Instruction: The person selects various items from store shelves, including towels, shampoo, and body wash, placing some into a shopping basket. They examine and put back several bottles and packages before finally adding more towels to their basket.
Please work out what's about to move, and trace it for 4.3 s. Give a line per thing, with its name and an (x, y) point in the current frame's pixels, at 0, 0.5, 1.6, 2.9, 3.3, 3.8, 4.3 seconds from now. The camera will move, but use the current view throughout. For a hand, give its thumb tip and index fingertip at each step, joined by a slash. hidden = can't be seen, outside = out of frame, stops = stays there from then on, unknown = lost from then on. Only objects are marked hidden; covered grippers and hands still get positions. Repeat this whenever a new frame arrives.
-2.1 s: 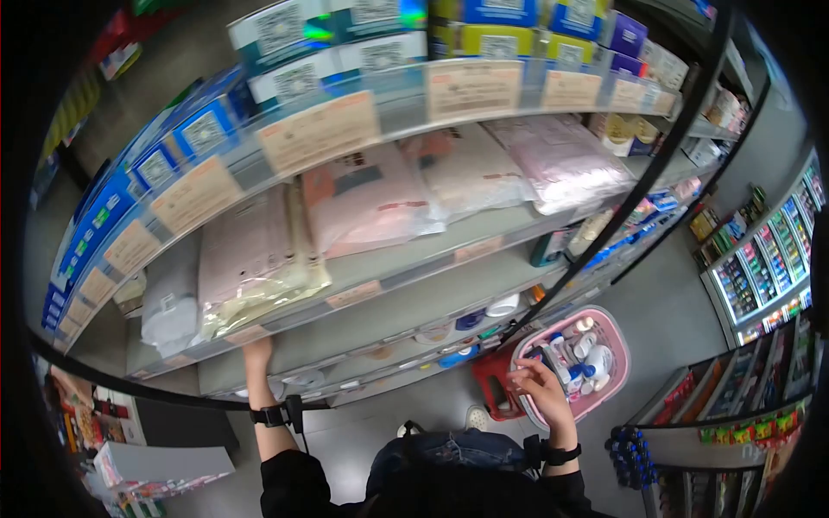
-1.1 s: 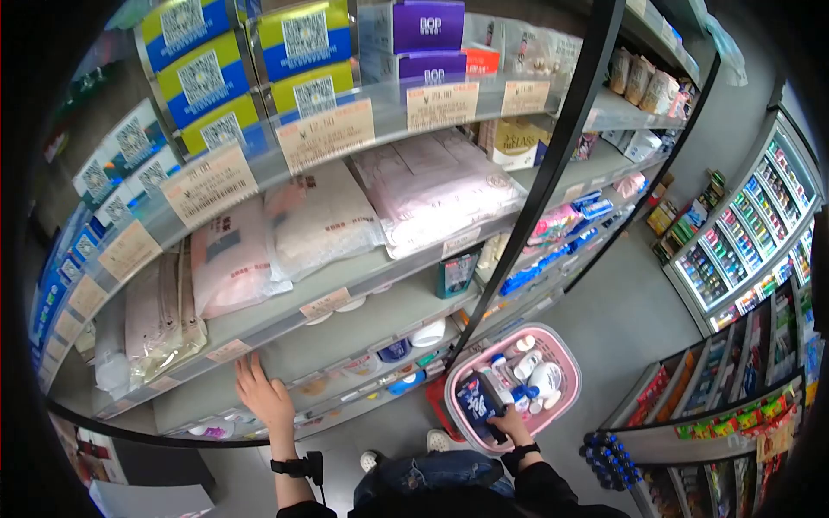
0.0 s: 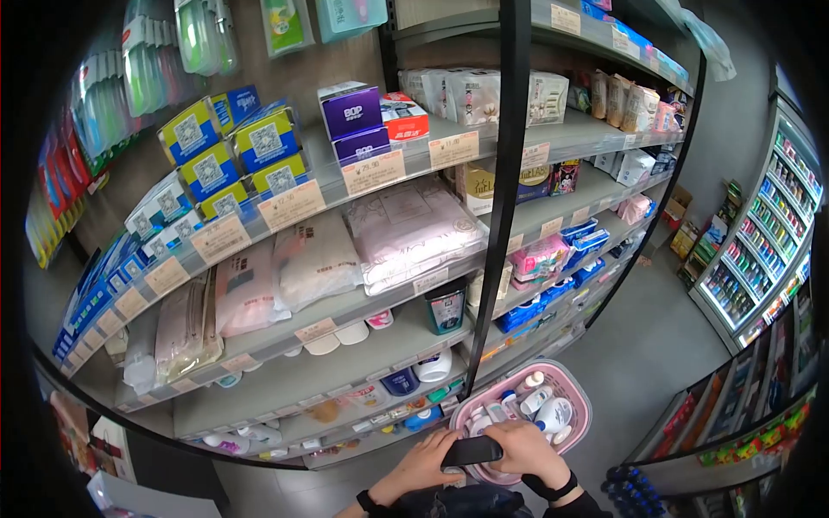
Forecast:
dark blue pump bottle: (473, 452) (382, 462) (302, 449) (292, 430) stops
left hand: (462, 471)/(457, 433) (389, 488)/(369, 463) (292, 468)/(300, 443) (292, 451)/(282, 437) (286, 433)/(292, 432) (281, 431)/(288, 428) (292, 439)/(295, 435)
right hand: (495, 456)/(492, 438) (407, 456)/(400, 437) (306, 467)/(317, 429) (295, 432)/(296, 424) (370, 451)/(369, 442) (487, 453)/(499, 444) (522, 432)/(538, 415)

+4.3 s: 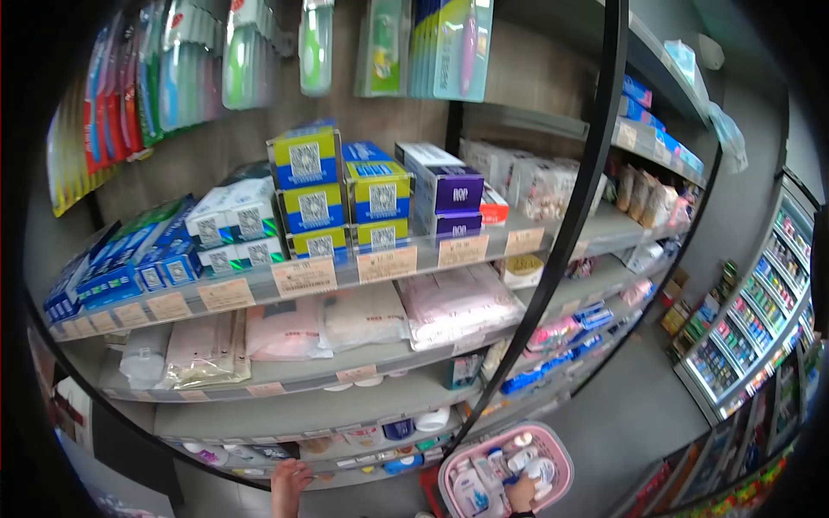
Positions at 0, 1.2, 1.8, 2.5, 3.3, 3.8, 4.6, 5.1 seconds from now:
white Dove pump bottle: (538, 471) (519, 488) (431, 487) (373, 501) (274, 497) (186, 439) (171, 420) hidden
left hand: (290, 466)/(292, 462) (398, 472)/(397, 461) (429, 509)/(427, 469) outside/(349, 494) (252, 517)/(236, 483) (168, 451)/(162, 423) (149, 402)/(147, 388) (152, 414)/(138, 399)
right hand: (509, 485)/(526, 472) (532, 491)/(538, 483) (446, 466)/(441, 452) outside/(376, 492) outside/(259, 482) (174, 457)/(183, 432) (151, 408)/(163, 401) (161, 414)/(168, 404)

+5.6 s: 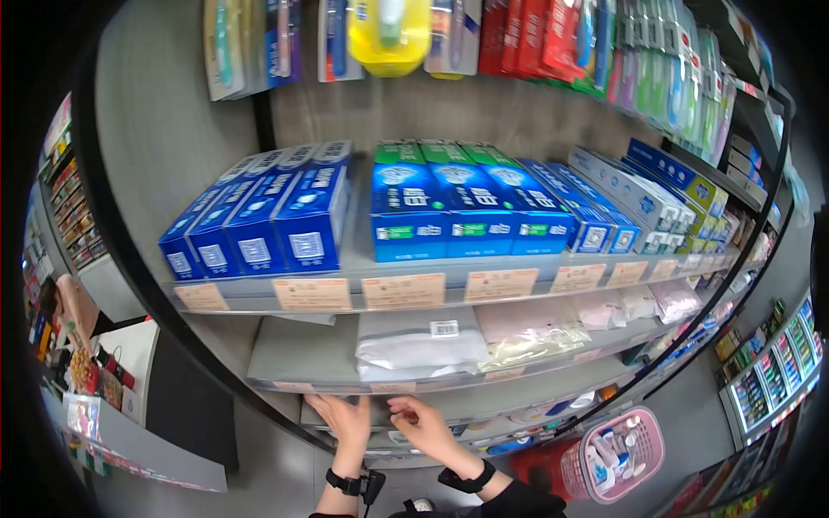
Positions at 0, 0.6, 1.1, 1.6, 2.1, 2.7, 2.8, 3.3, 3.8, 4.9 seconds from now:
white Pantene bottle with gold cap: (605, 452) (605, 452) (605, 452) (605, 452) (604, 448) (634, 427) (627, 429) (576, 437) (540, 402) (502, 365)
left hand: (355, 391)/(318, 375) (334, 372)/(315, 363) (414, 403)/(396, 394) (477, 406)/(465, 391) (480, 404)/(470, 389) (481, 407)/(471, 392) (480, 408)/(472, 392) (565, 435)/(552, 407) (550, 407)/(539, 383) (510, 361)/(500, 349)
right hand: (396, 418)/(393, 404) (584, 454)/(584, 443) (622, 469)/(630, 463) (606, 460)/(616, 449) (605, 456)/(606, 457) (632, 457)/(627, 437) (623, 459)/(617, 440) (581, 473)/(574, 439) (609, 460)/(605, 437) (650, 469)/(647, 460)

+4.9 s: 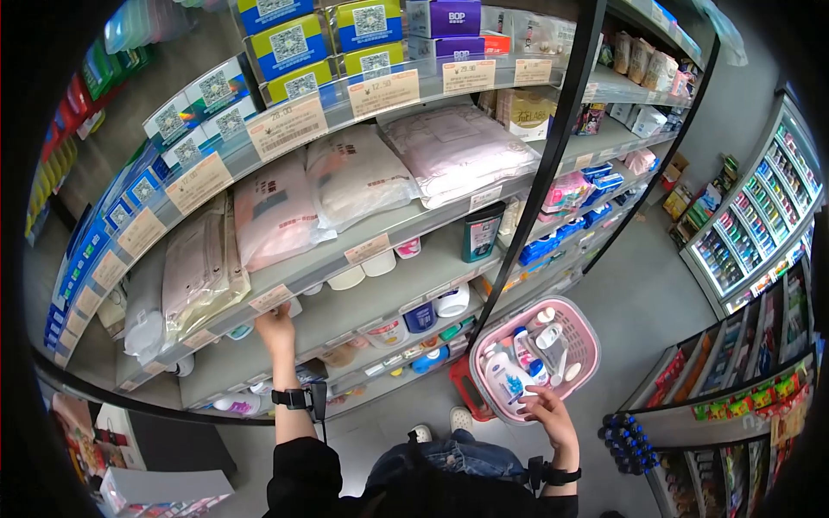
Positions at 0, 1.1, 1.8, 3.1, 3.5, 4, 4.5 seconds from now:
white shampoo bottle with light blue label: (548, 337) (550, 333) (542, 349) (292, 326) (292, 317) stops
left hand: (287, 302)/(272, 293) (295, 330)/(279, 313) (296, 333)/(280, 313) (284, 318)/(263, 304) (287, 310)/(266, 299) (295, 313)/(267, 302) (294, 324)/(265, 310)
right hand: (531, 404)/(529, 389) (547, 333)/(556, 339) (538, 353)/(535, 353) (480, 398)/(476, 376) (488, 395)/(487, 376) (500, 383)/(499, 366) (526, 375)/(537, 364)

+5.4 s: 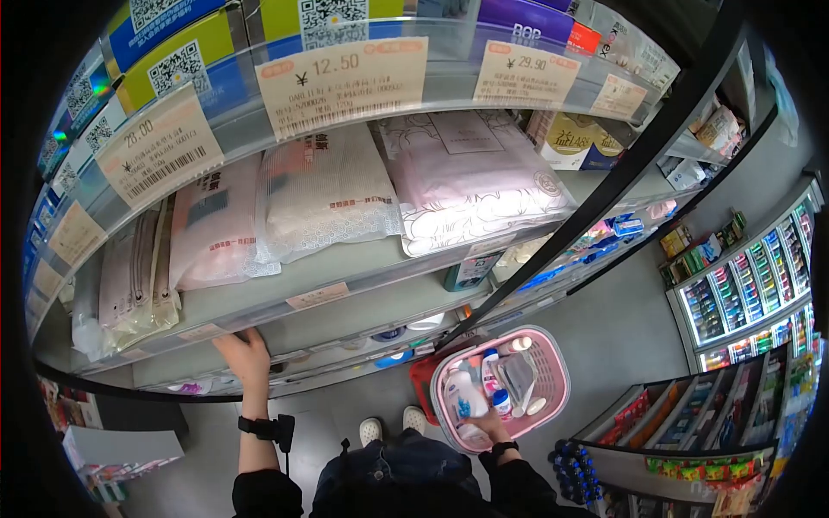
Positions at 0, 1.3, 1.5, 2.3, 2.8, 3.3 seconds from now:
white body wash pump bottle with blue label: (466, 398) (436, 336) (432, 327) (425, 324) stops
right hand: (464, 421)/(477, 402) (453, 334)/(448, 327) (446, 314)/(443, 309) (444, 298)/(453, 293) (495, 375)/(502, 375) (522, 381)/(521, 386)

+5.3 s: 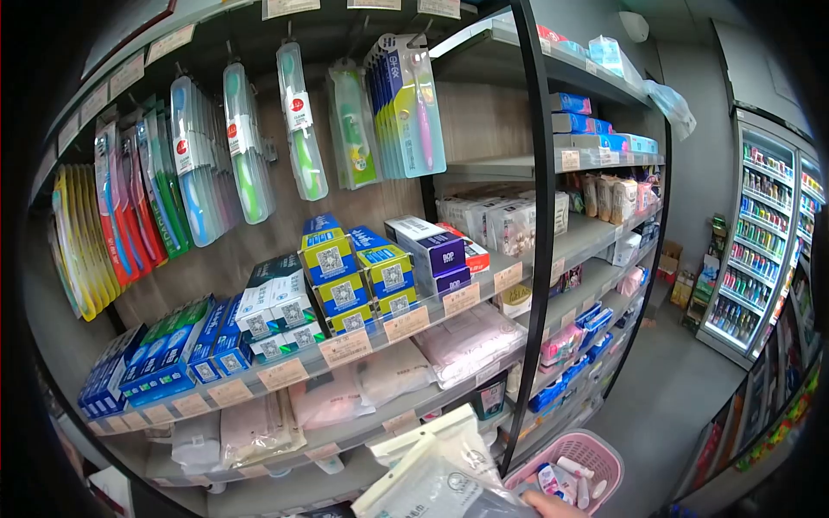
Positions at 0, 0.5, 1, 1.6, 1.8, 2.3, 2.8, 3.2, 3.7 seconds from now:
packaged gray towel: hidden (412, 515) (411, 514) (408, 509) (418, 511) (472, 493) (469, 492) (434, 500) (395, 511)
packaged pink towel: hidden (384, 453) (385, 453) (390, 449) (411, 455) (409, 498) (405, 499) (389, 503) outside

